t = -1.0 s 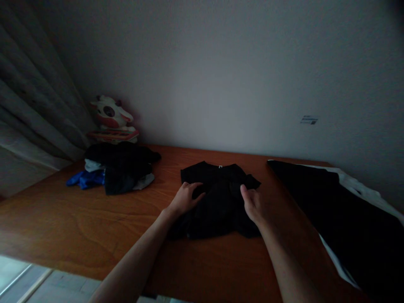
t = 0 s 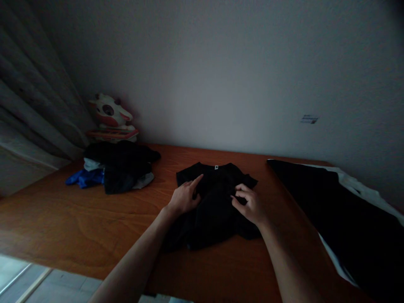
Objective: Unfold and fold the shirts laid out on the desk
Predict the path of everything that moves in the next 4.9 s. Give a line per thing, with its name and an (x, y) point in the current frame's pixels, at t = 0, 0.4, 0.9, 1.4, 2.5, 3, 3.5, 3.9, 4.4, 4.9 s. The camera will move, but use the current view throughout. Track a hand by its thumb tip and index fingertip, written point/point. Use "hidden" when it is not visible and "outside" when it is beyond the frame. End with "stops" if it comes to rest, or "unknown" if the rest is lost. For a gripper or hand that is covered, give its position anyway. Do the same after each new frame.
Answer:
black T-shirt with patterned chest band and pocket: (213, 205) (213, 206) (217, 196) (221, 192) (222, 214) (219, 215) (215, 215) (215, 217) (207, 225) (206, 225)
left hand: (197, 195)/(202, 175) (198, 197)/(207, 177) (174, 168)/(174, 166) (176, 171)/(174, 167) (187, 213)/(185, 215) (185, 218)/(183, 216) (184, 195)/(178, 199) (161, 183)/(155, 190) (169, 175)/(169, 170) (184, 172)/(185, 170)
right hand: (232, 197)/(237, 205) (233, 200)/(240, 206) (264, 181)/(263, 187) (252, 179)/(248, 193) (278, 218)/(289, 230) (265, 232)/(266, 216) (259, 208)/(267, 203) (290, 194)/(285, 199) (291, 195)/(289, 189) (256, 185)/(255, 181)

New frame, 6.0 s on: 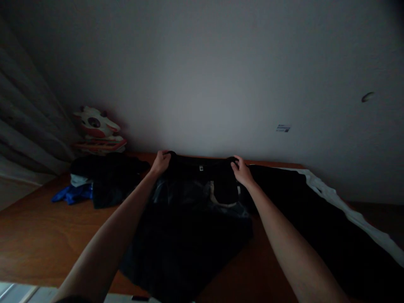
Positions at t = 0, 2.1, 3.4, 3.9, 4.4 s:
black T-shirt with patterned chest band and pocket: (193, 221) (199, 203) (200, 226) (198, 236) (197, 235)
right hand: (231, 164)/(232, 159) (239, 196)/(236, 196) (253, 247)/(255, 229) (282, 272)/(278, 260) unknown

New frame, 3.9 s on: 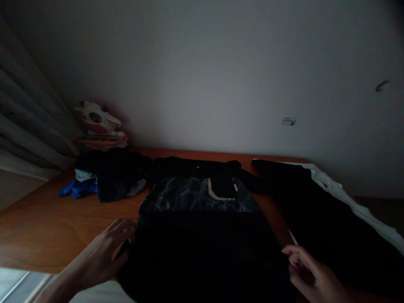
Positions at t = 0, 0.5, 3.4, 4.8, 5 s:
black T-shirt with patterned chest band and pocket: (202, 228) (201, 227) (205, 210) (203, 229) (203, 228)

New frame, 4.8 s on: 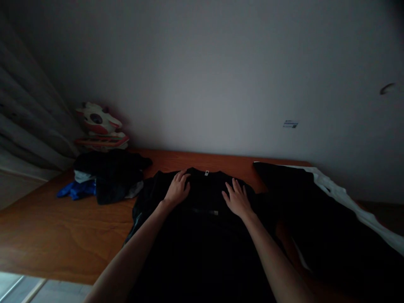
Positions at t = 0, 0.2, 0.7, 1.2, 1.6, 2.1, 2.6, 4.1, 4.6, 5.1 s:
left hand: (189, 183)/(190, 175) (192, 189)/(187, 178) (190, 186)/(183, 176) (190, 186)/(183, 176) (190, 186)/(183, 176) (190, 186)/(183, 176) (227, 207)/(229, 200) (240, 214)/(234, 195) (227, 188)/(233, 187) (227, 199)/(228, 187)
right hand: (224, 192)/(226, 183) (224, 192)/(227, 183) (250, 185)/(248, 181) (271, 193)/(271, 193) (268, 193)/(266, 190) (299, 194)/(307, 199) (300, 202)/(300, 205) (293, 205)/(295, 212) (256, 209)/(254, 198) (266, 247)/(261, 240)

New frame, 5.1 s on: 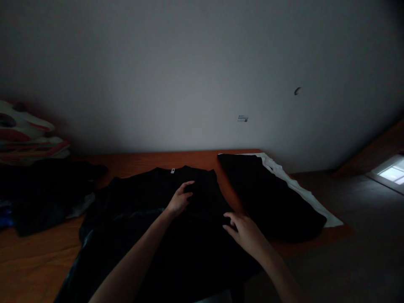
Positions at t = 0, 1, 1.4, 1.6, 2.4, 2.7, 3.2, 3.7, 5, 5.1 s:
black T-shirt with patterned chest band and pocket: (168, 233) (166, 235) (167, 234) (168, 233) (165, 229) (167, 228) (166, 227) (166, 220) (171, 226) (168, 229)
left hand: (193, 193)/(194, 182) (191, 193)/(193, 188) (185, 195)/(188, 195) (185, 194)/(184, 196) (201, 171)/(200, 169) (207, 183)/(206, 176) (181, 184)/(172, 174) (179, 171)/(176, 163) (129, 220)/(133, 211) (122, 224)/(127, 222)
right hand: (226, 227)/(222, 222) (217, 231)/(221, 241) (229, 215)/(223, 211) (229, 215)/(223, 212) (229, 210)/(223, 207) (229, 210)/(223, 207) (210, 211)/(210, 200) (202, 203)/(206, 190) unknown

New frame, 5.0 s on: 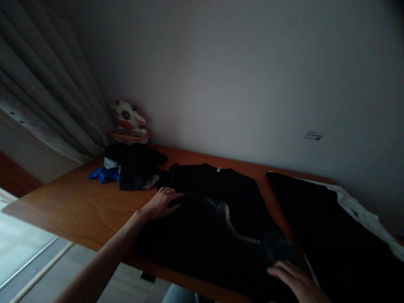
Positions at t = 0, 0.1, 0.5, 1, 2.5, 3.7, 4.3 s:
left hand: (180, 205)/(183, 199) (176, 207)/(179, 207) (172, 217)/(170, 220) (173, 179)/(166, 173) (169, 221)/(165, 218) (178, 208)/(183, 197) (184, 196)/(188, 194)

